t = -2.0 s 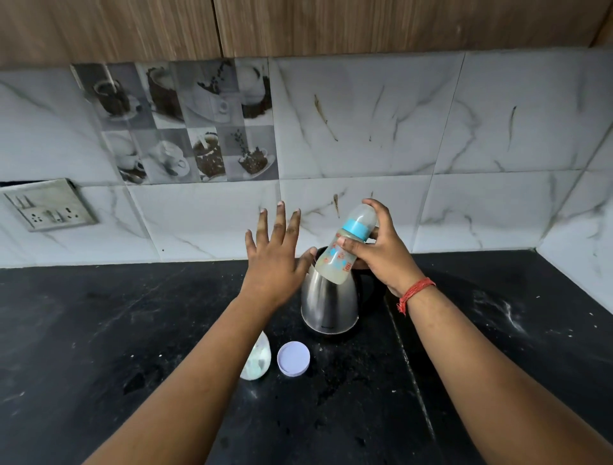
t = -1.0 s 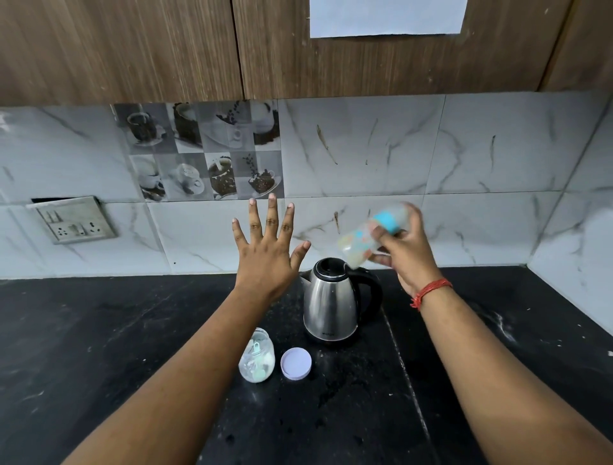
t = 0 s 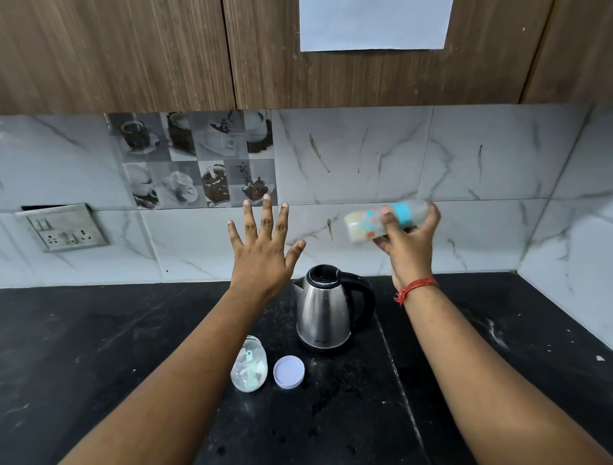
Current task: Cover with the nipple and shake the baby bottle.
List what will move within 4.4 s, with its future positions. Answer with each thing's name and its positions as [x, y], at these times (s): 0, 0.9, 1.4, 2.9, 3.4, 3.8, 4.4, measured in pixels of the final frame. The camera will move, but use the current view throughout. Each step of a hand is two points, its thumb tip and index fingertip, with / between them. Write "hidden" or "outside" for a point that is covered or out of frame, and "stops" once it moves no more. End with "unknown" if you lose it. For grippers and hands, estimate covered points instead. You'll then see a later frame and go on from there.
baby bottle with blue collar: [386, 220] [371, 222] [366, 219] [359, 221] [384, 205] [385, 204] [381, 205]
left hand: [300, 238]/[281, 203] [303, 232]/[285, 196] [302, 230]/[283, 193] [297, 224]/[280, 189] stops
right hand: [376, 217]/[404, 201] [371, 213]/[395, 196] [366, 205]/[394, 186] [359, 207]/[383, 190] [373, 199]/[399, 188] stops

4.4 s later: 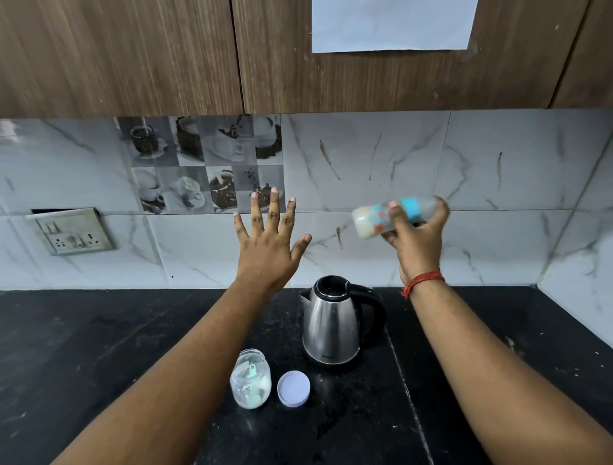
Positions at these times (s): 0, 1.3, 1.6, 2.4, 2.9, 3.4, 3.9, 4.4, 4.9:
baby bottle with blue collar: [395, 216] [396, 216] [370, 229] [395, 211] [371, 224] [367, 221] [389, 205] [373, 214] [361, 220]
right hand: [382, 209]/[410, 198] [385, 212]/[411, 200] [373, 215]/[398, 197] [383, 206]/[411, 195] [368, 212]/[395, 196] [364, 213]/[389, 192] [377, 203]/[406, 187] [371, 205]/[402, 185] [360, 208]/[386, 183]

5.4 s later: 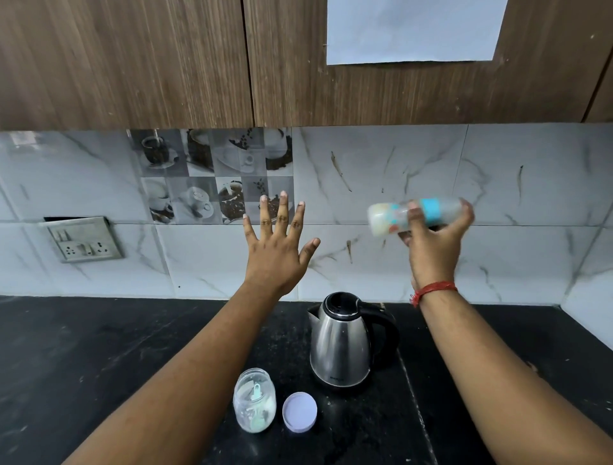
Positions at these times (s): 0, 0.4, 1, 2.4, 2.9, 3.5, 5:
baby bottle with blue collar: [415, 215] [397, 221] [373, 235] [390, 223] [377, 234] [375, 231] [390, 224]
right hand: [402, 210]/[438, 199] [389, 216]/[422, 201] [371, 223]/[401, 203] [384, 220]/[415, 202] [376, 228]/[403, 204] [373, 222]/[395, 194] [384, 221]/[414, 200]

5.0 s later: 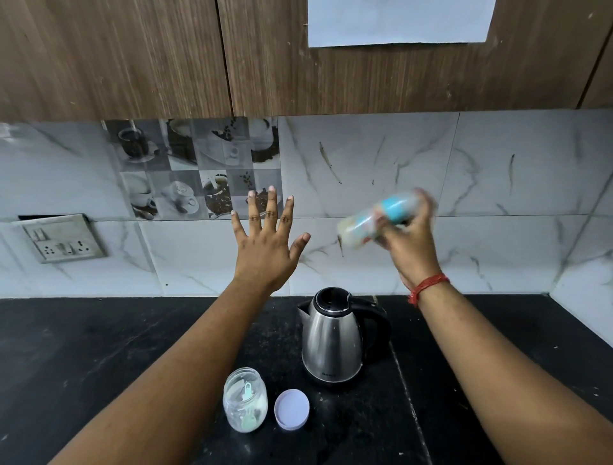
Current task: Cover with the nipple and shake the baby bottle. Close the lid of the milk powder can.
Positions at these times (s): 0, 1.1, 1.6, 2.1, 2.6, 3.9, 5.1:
baby bottle with blue collar: [380, 219] [366, 323] [367, 398] stops
clear milk powder jar: [245, 400] [245, 400] [245, 400] [245, 400] [245, 400] [286, 357] [297, 349]
round lavender lid: [291, 409] [291, 409] [291, 409] [291, 409] [283, 409] [293, 346] [304, 335]
left hand: [304, 231]/[286, 196] [322, 328]/[306, 293] [329, 386]/[313, 350] [300, 376]/[282, 340] [257, 403]/[213, 361] [303, 377]/[285, 332] [312, 369]/[294, 320]
right hand: [374, 215]/[405, 192] [360, 326]/[383, 287] [360, 409]/[374, 365] [322, 383]/[324, 353] [278, 433]/[279, 390] [294, 368]/[288, 326] [295, 348]/[313, 314]

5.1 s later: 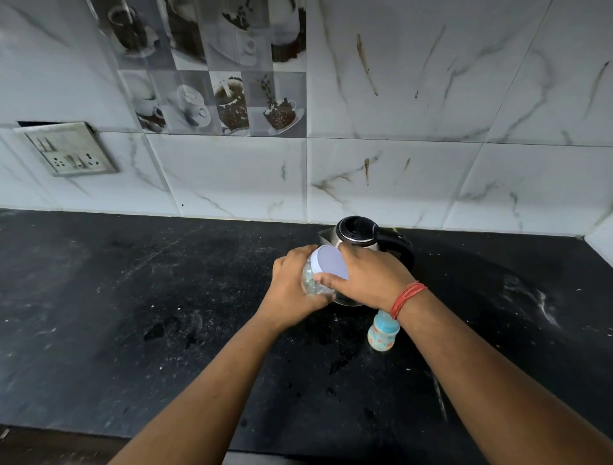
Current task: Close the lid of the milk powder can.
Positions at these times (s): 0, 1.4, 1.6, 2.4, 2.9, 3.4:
clear milk powder jar: [321, 275] [321, 262] [325, 264] [326, 262] [329, 264] [312, 304]
round lavender lid: [329, 263] [331, 253] [338, 251] [339, 252] [336, 248] [313, 288]
left hand: [334, 295]/[318, 247] [334, 282]/[316, 234] [340, 283]/[322, 234] [341, 282]/[324, 232] [344, 280]/[328, 240] [326, 314]/[303, 277]
right hand: [319, 275]/[337, 243] [332, 242]/[348, 247] [324, 264]/[325, 235] [331, 272]/[325, 226] [321, 241]/[336, 236] [322, 280]/[324, 278]

